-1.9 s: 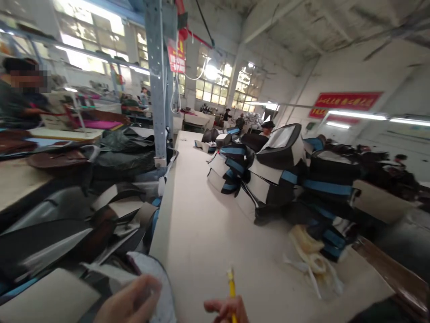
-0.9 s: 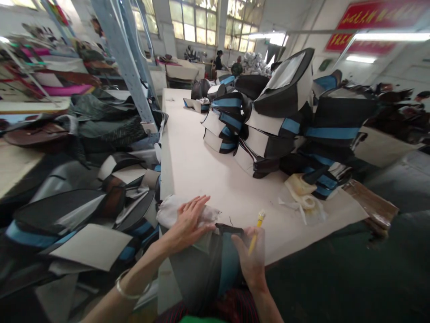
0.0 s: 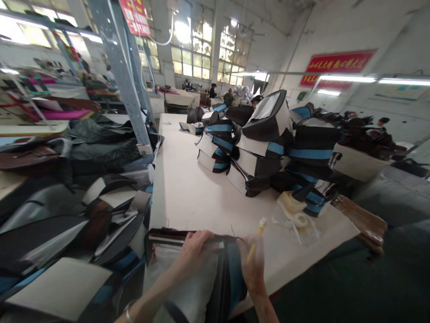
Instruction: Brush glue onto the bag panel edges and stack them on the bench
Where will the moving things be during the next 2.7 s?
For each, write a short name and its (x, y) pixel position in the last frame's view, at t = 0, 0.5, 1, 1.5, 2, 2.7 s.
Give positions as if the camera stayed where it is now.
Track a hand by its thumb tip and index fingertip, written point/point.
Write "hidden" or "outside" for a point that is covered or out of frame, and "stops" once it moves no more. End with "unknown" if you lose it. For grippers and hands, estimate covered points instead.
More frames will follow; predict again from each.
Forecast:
yellow-handled glue brush: (255, 245) (277, 239) (262, 250) (253, 251) (264, 244) (277, 246)
black and white bag panel with blue stripe: (195, 276) (196, 280) (199, 282) (197, 281) (198, 279) (205, 279)
left hand: (215, 247)/(215, 244) (222, 244)/(227, 243) (226, 244)/(230, 244) (227, 242)/(231, 245) (232, 240)/(230, 246) (248, 262)/(246, 258)
right hand: (243, 239)/(247, 243) (275, 238)/(269, 233) (254, 244)/(253, 249) (249, 241)/(248, 247) (259, 238)/(259, 243) (271, 241)/(272, 245)

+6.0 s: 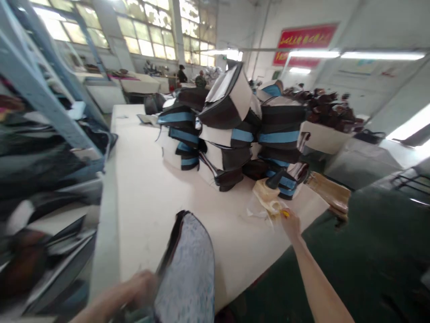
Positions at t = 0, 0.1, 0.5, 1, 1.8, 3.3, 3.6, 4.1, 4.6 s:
yellow-handled glue brush: (284, 213) (285, 215) (243, 242) (163, 301) (172, 277) (195, 253) (195, 252) (210, 256) (210, 283)
right hand: (281, 207)/(282, 211) (277, 210)/(279, 213) (237, 241)/(236, 236) (151, 303)/(139, 304) (160, 271)/(161, 273) (185, 248)/(188, 254) (184, 249)/(186, 253) (202, 251)/(204, 255) (205, 272)/(206, 280)

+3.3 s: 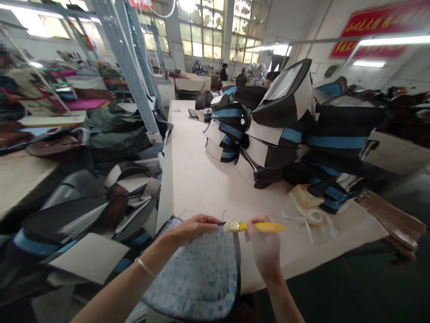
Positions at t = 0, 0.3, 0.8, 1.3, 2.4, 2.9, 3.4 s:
yellow-handled glue brush: (255, 227) (254, 226) (273, 232) (280, 249) (289, 245) (302, 252) (270, 240)
black and white bag panel with blue stripe: (193, 271) (194, 274) (199, 274) (209, 278) (210, 275) (219, 278) (226, 280)
left hand: (219, 229)/(225, 227) (211, 235)/(221, 228) (211, 245)/(228, 237) (238, 266)/(230, 251) (233, 256)/(234, 249) (229, 261)/(233, 249) (199, 257)/(198, 245)
right hand: (248, 221)/(249, 226) (246, 222)/(246, 226) (266, 226)/(265, 230) (275, 240)/(275, 246) (274, 236)/(274, 242) (286, 244)/(285, 242) (269, 234)/(268, 234)

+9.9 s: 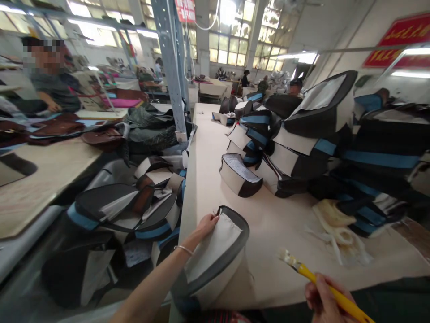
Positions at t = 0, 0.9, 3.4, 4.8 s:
yellow-handled glue brush: (324, 285) (333, 256) (377, 248) (358, 288)
black and white bag panel with blue stripe: (214, 260) (237, 266) (264, 229) (249, 274)
left hand: (221, 215)/(219, 219) (260, 226)/(259, 221) (283, 238)/(279, 244) (286, 257)/(282, 262)
right hand: (319, 276)/(320, 278) (328, 251)/(326, 251) (372, 240)/(374, 245) (348, 276)/(350, 284)

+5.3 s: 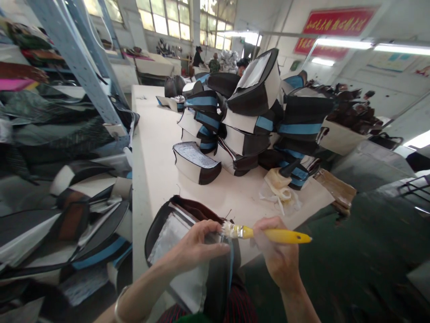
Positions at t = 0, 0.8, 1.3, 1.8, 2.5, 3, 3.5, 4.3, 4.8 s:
yellow-handled glue brush: (267, 234) (271, 227) (275, 220) (238, 225) (257, 216) (241, 221) (209, 218) (262, 220) (252, 221)
black and white bag panel with blue stripe: (191, 258) (195, 258) (216, 259) (188, 260) (163, 265) (157, 273) (151, 278) (187, 252) (191, 255)
left hand: (230, 247)/(225, 238) (229, 250)/(234, 235) (189, 242)/(190, 232) (156, 236)/(161, 232) (154, 221)/(160, 221) (194, 222)/(193, 229) (177, 229)/(187, 225) (219, 247)/(210, 239) (216, 246)/(217, 236)
right hand: (260, 226)/(262, 230) (260, 223)/(263, 228) (267, 215)/(267, 218) (224, 223)/(223, 224) (250, 211)/(251, 213) (235, 215)/(236, 220) (204, 215)/(206, 220) (261, 216)/(260, 215) (246, 219)/(246, 221)

